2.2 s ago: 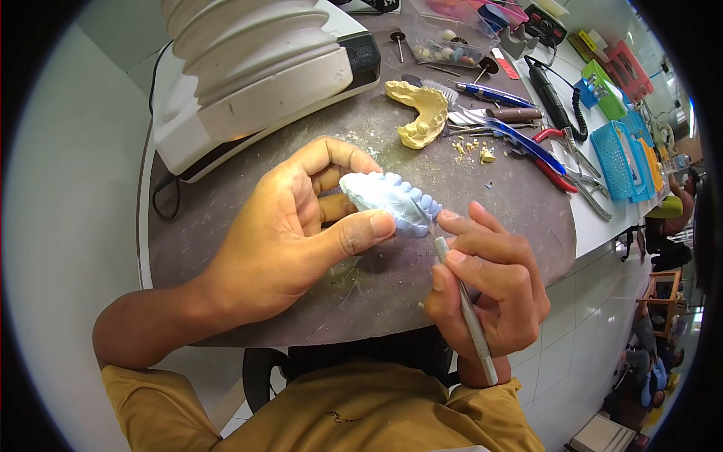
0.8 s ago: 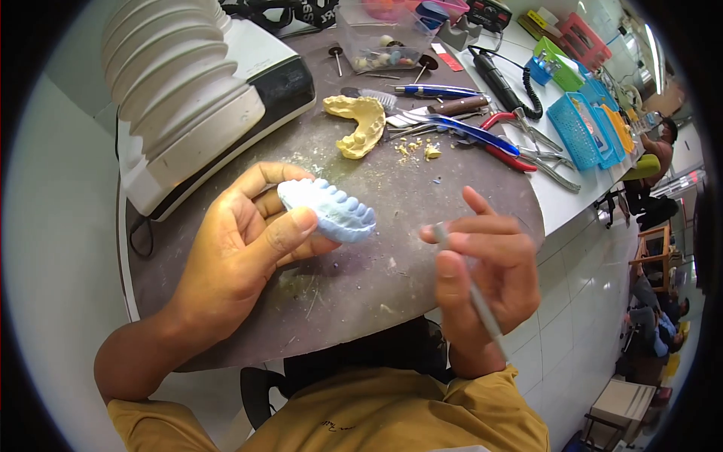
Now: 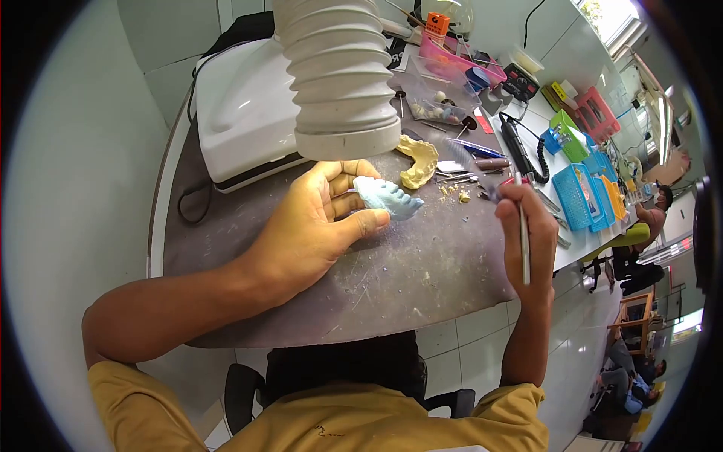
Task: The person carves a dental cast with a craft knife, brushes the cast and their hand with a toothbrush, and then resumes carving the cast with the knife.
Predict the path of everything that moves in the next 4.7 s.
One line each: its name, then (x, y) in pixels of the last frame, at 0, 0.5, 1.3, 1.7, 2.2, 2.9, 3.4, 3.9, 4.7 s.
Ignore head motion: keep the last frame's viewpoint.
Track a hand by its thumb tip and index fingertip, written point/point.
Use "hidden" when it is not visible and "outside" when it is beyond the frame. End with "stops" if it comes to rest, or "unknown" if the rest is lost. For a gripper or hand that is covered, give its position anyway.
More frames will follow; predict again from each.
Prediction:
light blue dental cast: (387, 198) (382, 187) (388, 190) (387, 198) (394, 237) stops
silver craft knife: (523, 224) (539, 252) (504, 247) (518, 215) (456, 286) stops
blue and clear toothbrush: (483, 184) (501, 211) (467, 198) (483, 180) (475, 196) stops
left hand: (388, 215)/(381, 180) (380, 194)/(368, 168) (381, 188)/(372, 168) (386, 212)/(378, 175) (377, 251)/(388, 216) (377, 253)/(387, 220) (371, 256)/(378, 223) (375, 254)/(385, 220) (376, 255)/(388, 219)
right hand: (500, 196)/(501, 190) (515, 229)/(518, 218) (482, 220)/(486, 208) (501, 192)/(504, 184) (438, 287)/(452, 273) (441, 283)/(458, 279) stops

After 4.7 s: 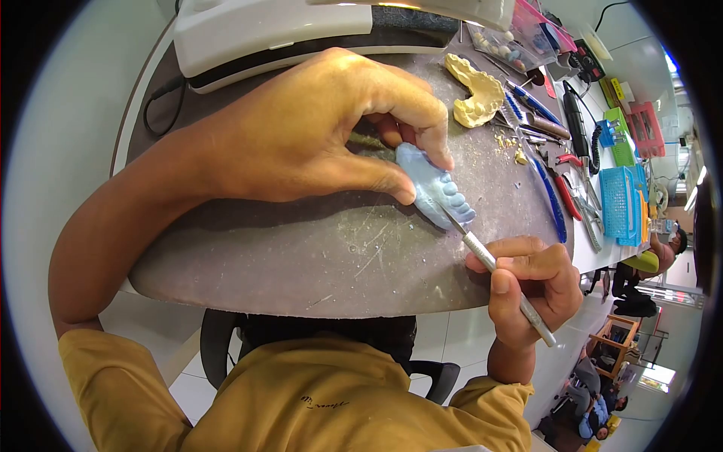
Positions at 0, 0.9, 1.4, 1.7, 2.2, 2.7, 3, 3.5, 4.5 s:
left hand: (409, 207)/(434, 158) (407, 207)/(429, 161) (405, 209)/(428, 162) (407, 208)/(430, 159) (403, 210)/(423, 160) (403, 207)/(426, 161) (406, 210)/(426, 160) (408, 208)/(432, 158) (408, 191)/(449, 163)
right hand: (487, 263)/(504, 264) (488, 258)/(507, 261) (497, 262)/(510, 260) (495, 261)/(511, 256) (484, 257)/(505, 256) (490, 257)/(507, 255) (487, 260)/(505, 255) (504, 266)/(512, 259) (494, 266)/(512, 259)

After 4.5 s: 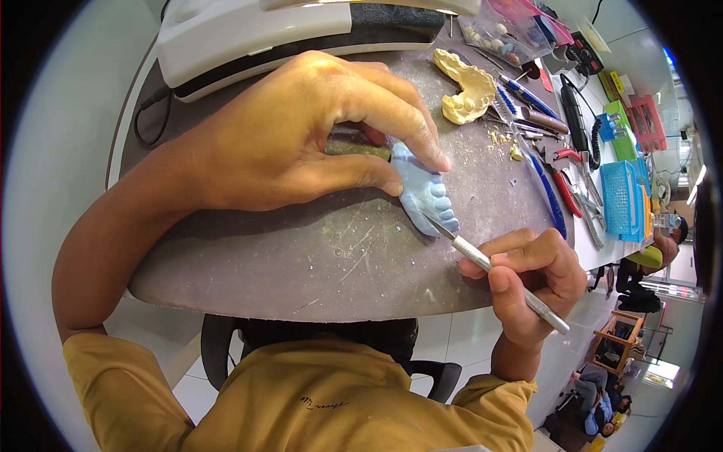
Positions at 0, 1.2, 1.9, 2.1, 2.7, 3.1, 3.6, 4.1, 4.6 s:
light blue dental cast: (424, 192) (427, 191) (431, 168) (428, 168) (419, 170) (425, 172) (423, 169) (418, 171) (417, 176)
silver craft knife: (499, 271) (507, 276) (585, 209) (568, 183) (561, 242) (517, 224) (571, 262) (586, 210) (478, 271)
blue and clear toothbrush: (533, 157) (533, 157) (533, 157) (534, 158) (510, 217) (462, 194) (536, 235) (536, 178) (533, 185)
left hand: (392, 193)/(435, 162) (388, 186)/(436, 161) (404, 191)/(427, 139) (404, 194)/(423, 136) (399, 205)/(419, 141) (399, 199)/(416, 141) (400, 203)/(418, 141) (395, 205)/(411, 143) (396, 209)/(420, 152)
right hand: (484, 269)/(505, 260) (492, 266)/(510, 266) (559, 182)/(567, 168) (548, 174)/(555, 162) (532, 228)/(534, 213) (482, 217)/(489, 189) (547, 243)/(548, 226) (565, 205)/(567, 179) (465, 281)/(478, 256)

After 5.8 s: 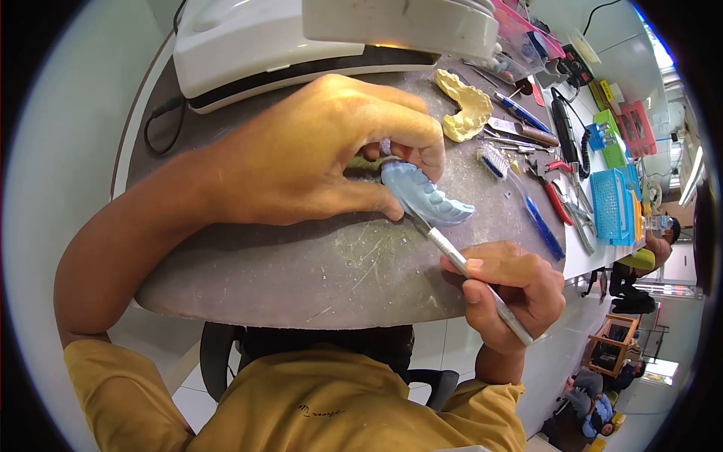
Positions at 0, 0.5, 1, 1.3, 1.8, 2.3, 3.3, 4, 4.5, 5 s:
silver craft knife: (471, 275) (536, 267) (511, 277) (506, 277) (503, 275) (505, 276) (512, 268) (515, 266) (526, 257) (521, 255)
left hand: (396, 218)/(424, 170) (403, 202)/(436, 159) (391, 181)/(450, 156) (392, 179)/(451, 156) (390, 181)/(451, 156) (390, 179)/(453, 157) (389, 177)/(454, 157) (390, 175)/(459, 161) (391, 177)/(454, 166) (391, 174)/(451, 166)
right hand: (450, 275)/(468, 262) (512, 280)/(537, 247) (483, 277)/(503, 259) (476, 281)/(496, 260) (476, 279)/(495, 259) (478, 278)/(497, 260) (481, 271)/(500, 250) (489, 268)/(506, 244) (508, 256)/(522, 240) (504, 251)/(517, 238)

